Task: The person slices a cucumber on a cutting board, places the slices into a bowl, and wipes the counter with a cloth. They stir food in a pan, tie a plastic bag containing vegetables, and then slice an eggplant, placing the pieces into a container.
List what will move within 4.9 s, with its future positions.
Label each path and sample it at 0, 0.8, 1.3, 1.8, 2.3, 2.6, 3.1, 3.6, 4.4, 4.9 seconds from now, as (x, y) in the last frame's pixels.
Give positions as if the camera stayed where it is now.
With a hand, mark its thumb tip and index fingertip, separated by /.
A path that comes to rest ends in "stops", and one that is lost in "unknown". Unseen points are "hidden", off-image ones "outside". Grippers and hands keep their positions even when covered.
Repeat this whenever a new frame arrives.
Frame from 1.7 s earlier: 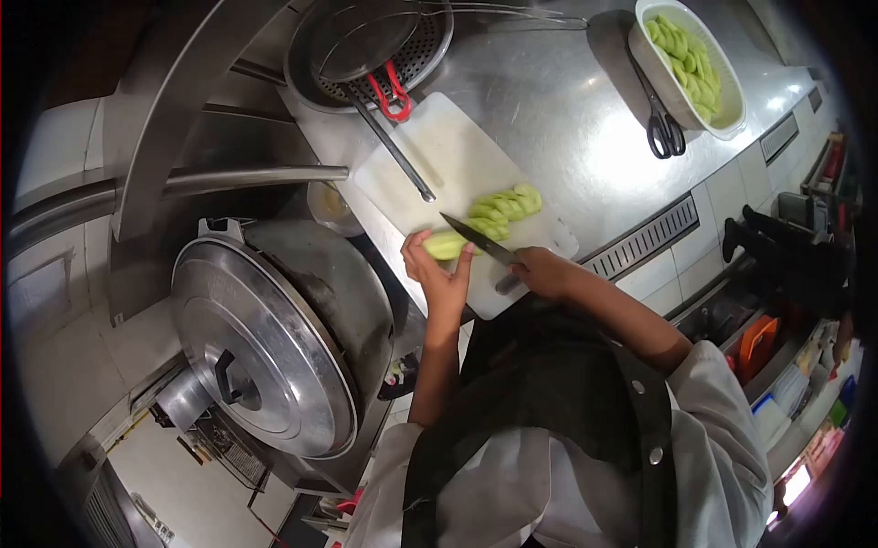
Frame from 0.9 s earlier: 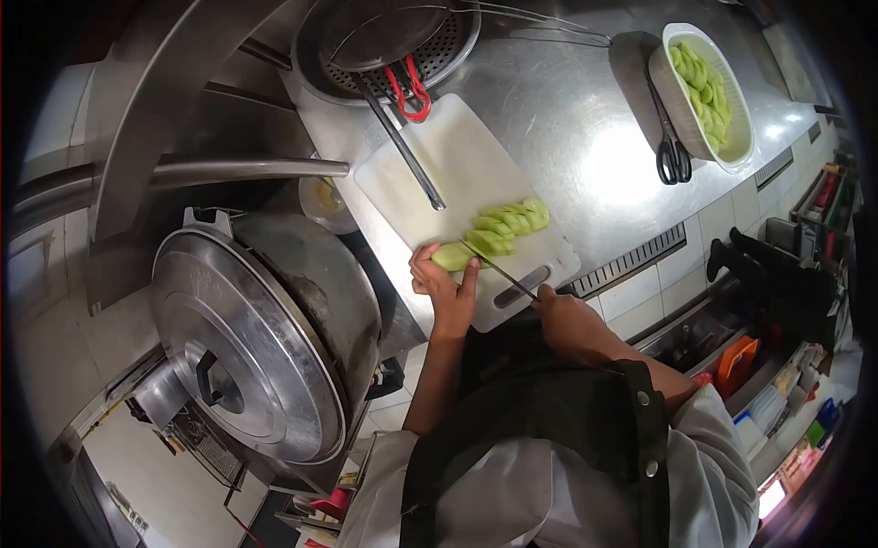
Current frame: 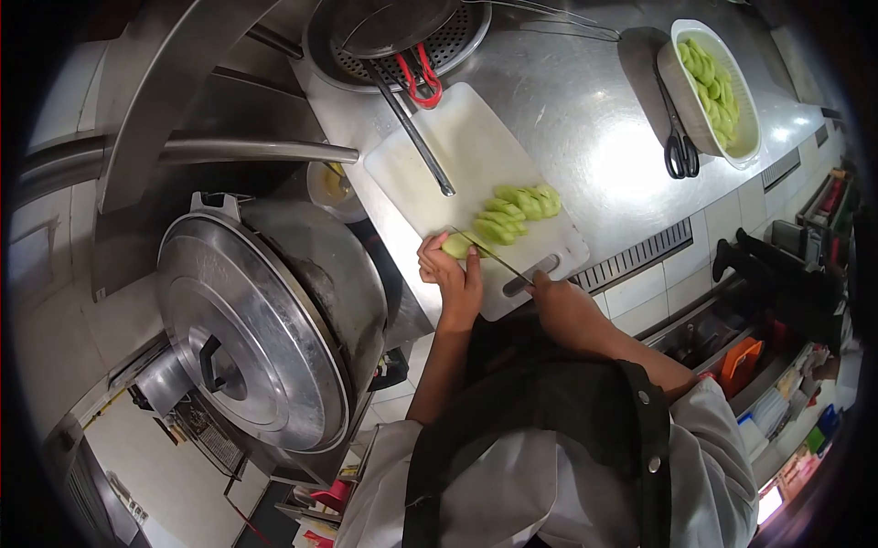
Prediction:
pink-handled knife: (505, 264) (507, 255) (506, 270) (498, 254) (483, 260) (491, 255) (482, 269) (489, 265) (471, 266) (579, 213)
peeled cucumber piece: (457, 245) (465, 249) (463, 250) (463, 252) (461, 254) (462, 256) (459, 259) (463, 258) (456, 259) (457, 278)
left hand: (471, 250)/(446, 234) (472, 254)/(450, 247) (474, 255)/(453, 258) (470, 259)/(453, 263) (471, 258)/(455, 262) (464, 263)/(453, 267) (462, 266)/(454, 269) (461, 267)/(453, 264) (458, 268)/(452, 269) (458, 287)/(452, 274)
right hand: (535, 291)/(544, 291) (532, 285)/(542, 287) (536, 298)/(541, 293) (524, 283)/(534, 284) (509, 284)/(513, 280) (515, 282)/(521, 280) (513, 293)/(520, 289) (517, 292)/(527, 292) (500, 286)/(510, 283) (596, 255)/(608, 242)

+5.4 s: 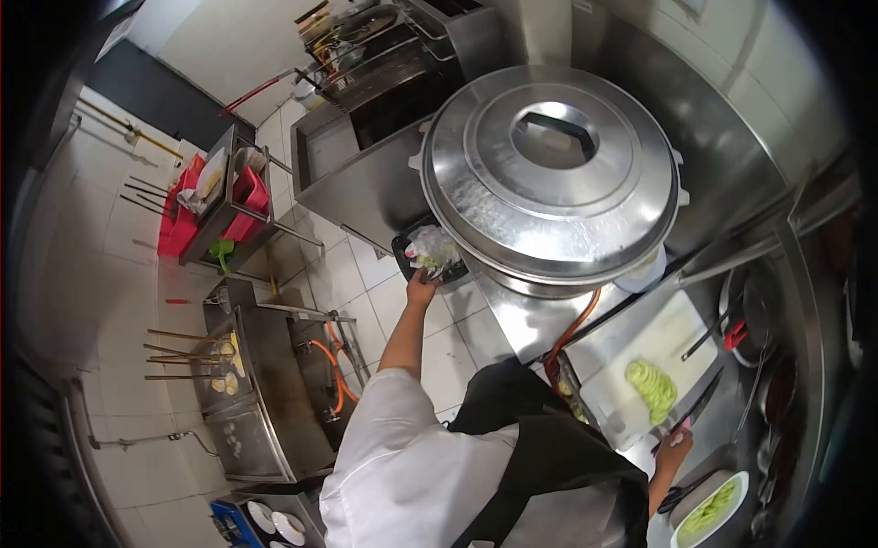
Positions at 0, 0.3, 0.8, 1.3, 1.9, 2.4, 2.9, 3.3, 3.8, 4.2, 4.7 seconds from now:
bunch of cucumber slices: (653, 389) (651, 389) (653, 387) (653, 395) (720, 518) hidden hidden hidden hidden hidden hidden
black scissors: (676, 494) (676, 494) (676, 494) (676, 494) (676, 494) (676, 494) (676, 494) (676, 494) (676, 494) (687, 492) (698, 510)
left hand: (437, 279)/(431, 273) (550, 365)/(552, 366) (638, 397)/(675, 357) (652, 410)/(681, 398) (705, 534)/(729, 519) (700, 511)/(703, 502) unknown
right hand: (665, 438)/(681, 428) (644, 424)/(673, 404) (646, 411)/(680, 396) (658, 407)/(677, 396) (711, 530)/(733, 514) outside/(696, 547) unknown

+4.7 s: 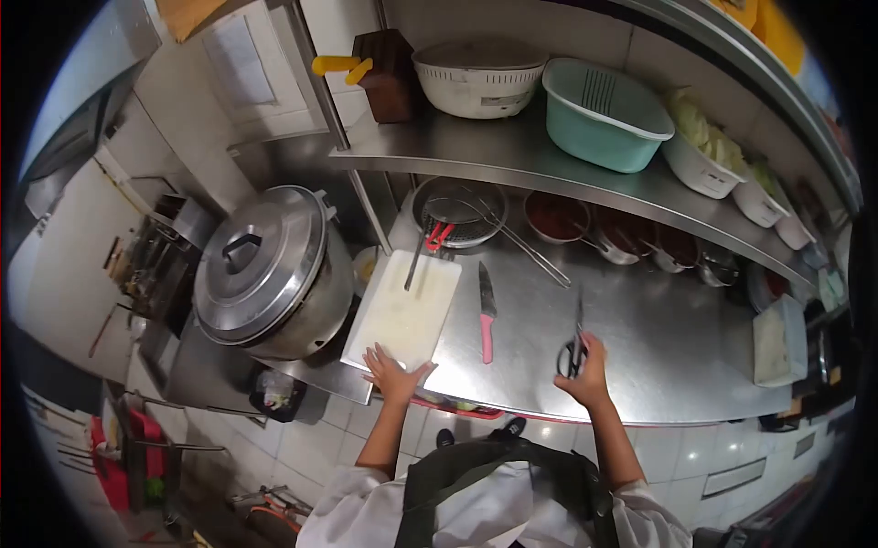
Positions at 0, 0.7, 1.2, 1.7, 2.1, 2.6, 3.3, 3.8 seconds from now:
pink-handled knife: (487, 314) (487, 314) (522, 286) (536, 137) stops
black scissors: (575, 345) (437, 138) (437, 138) (437, 138) (437, 138) hidden hidden hidden
left hand: (428, 367)/(377, 346) (429, 365)/(381, 343) (412, 430)/(388, 410) (413, 423)/(403, 412) (484, 433)/(480, 440) (563, 478)/(553, 470) (565, 495)/(553, 483) (773, 445)/(778, 429)
right hand: (558, 378)/(585, 334) (469, 287)/(483, 269) (511, 338)/(519, 299) (509, 308)/(521, 288) (537, 532)/(542, 536) (562, 547)/(557, 535) (594, 539)/(583, 534) (696, 509)/(686, 503)

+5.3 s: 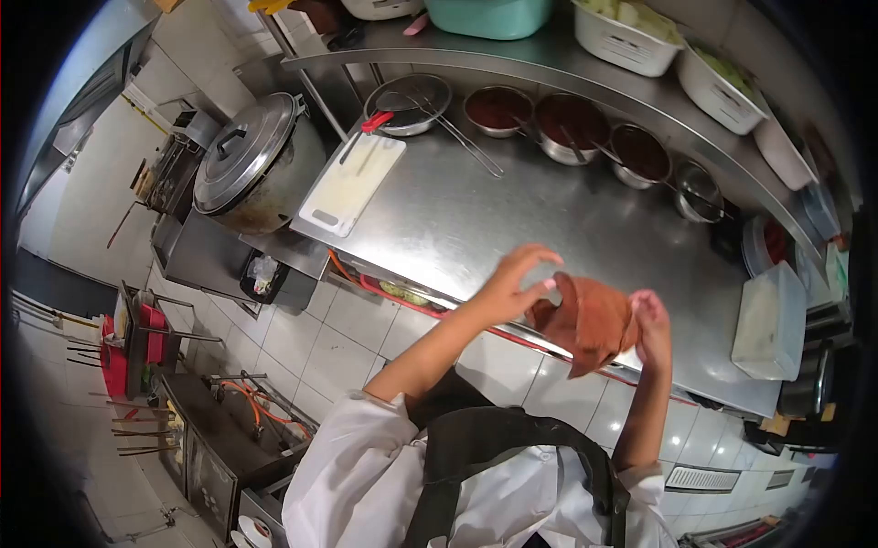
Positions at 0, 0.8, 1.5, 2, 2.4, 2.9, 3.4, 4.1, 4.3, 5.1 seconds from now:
orange cloth: (587, 321) (388, 162) (562, 156) (718, 243) (757, 298) (755, 297) (603, 268) hidden hidden hidden
left hand: (546, 283)/(547, 267) (333, 237)/(315, 235) (321, 237)/(320, 241) (476, 300)/(462, 299) (524, 300)/(507, 294) (479, 329)/(461, 321) (378, 436)/(370, 441) unknown
right hand: (630, 307)/(632, 302) (383, 241)/(383, 224) (464, 257)/(482, 233) (667, 242)/(684, 246) (714, 293)/(721, 287) (672, 323)/(690, 322) (556, 251)/(580, 232) (306, 304)/(311, 300) (250, 293)/(256, 290) (137, 269)/(140, 269)

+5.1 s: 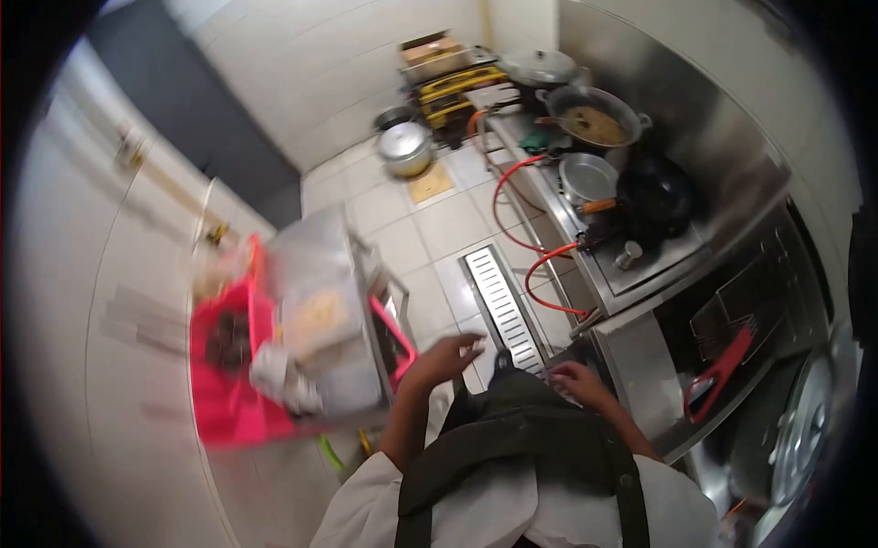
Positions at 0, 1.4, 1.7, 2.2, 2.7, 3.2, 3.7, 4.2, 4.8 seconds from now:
metal ladle: hidden (584, 96) (586, 101) (588, 108) (578, 110) (609, 114) (573, 100) (572, 96) (580, 98)
left hand: (480, 352)/(475, 336) outside outside (492, 57)/(493, 54) (467, 146)/(462, 153) (462, 138)/(459, 144) (462, 141)/(459, 147) (460, 152)/(457, 158) (475, 148)/(474, 153)
right hand: (553, 379)/(550, 374) (576, 109)/(582, 112) (600, 138)/(608, 140) (582, 124)/(588, 124) (564, 121)/(574, 123) (595, 124)/(600, 127) (572, 104)/(570, 105) (555, 106)/(563, 108) (562, 109)/(569, 111)

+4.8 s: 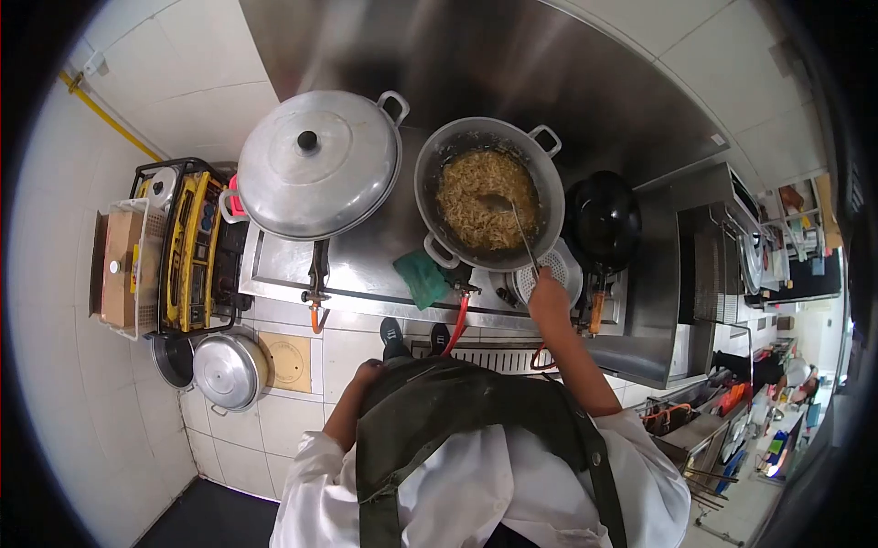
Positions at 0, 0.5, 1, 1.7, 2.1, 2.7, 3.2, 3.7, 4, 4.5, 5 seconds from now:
metal ladle: (516, 219) (496, 221) (490, 222) (505, 238) (505, 238) (498, 238) (514, 182) (534, 223) (544, 220) (538, 197) (531, 190)
green cloth: (421, 277) (417, 266) (417, 292) (417, 292) (417, 292) (417, 292) (438, 291) (445, 258) (447, 258) (453, 262) (456, 265)
left hand: (386, 365)/(384, 364) (434, 287)/(428, 270) (434, 311)/(446, 282) (452, 296)/(456, 280) (454, 297)/(455, 278) (449, 299)/(454, 282) (417, 293)/(415, 279) (440, 258)/(430, 254) (439, 254)/(438, 251) (445, 258)/(444, 253) (449, 259)/(445, 253)
right hand: (538, 285)/(541, 272) (520, 279)/(528, 267) (519, 279)/(526, 267) (528, 276)/(533, 271) (528, 273)/(533, 269) (518, 272)/(526, 268) (549, 228)/(557, 228) (548, 246)/(552, 243) (586, 274)/(586, 261) (573, 249)/(572, 237) (555, 230)/(556, 217)

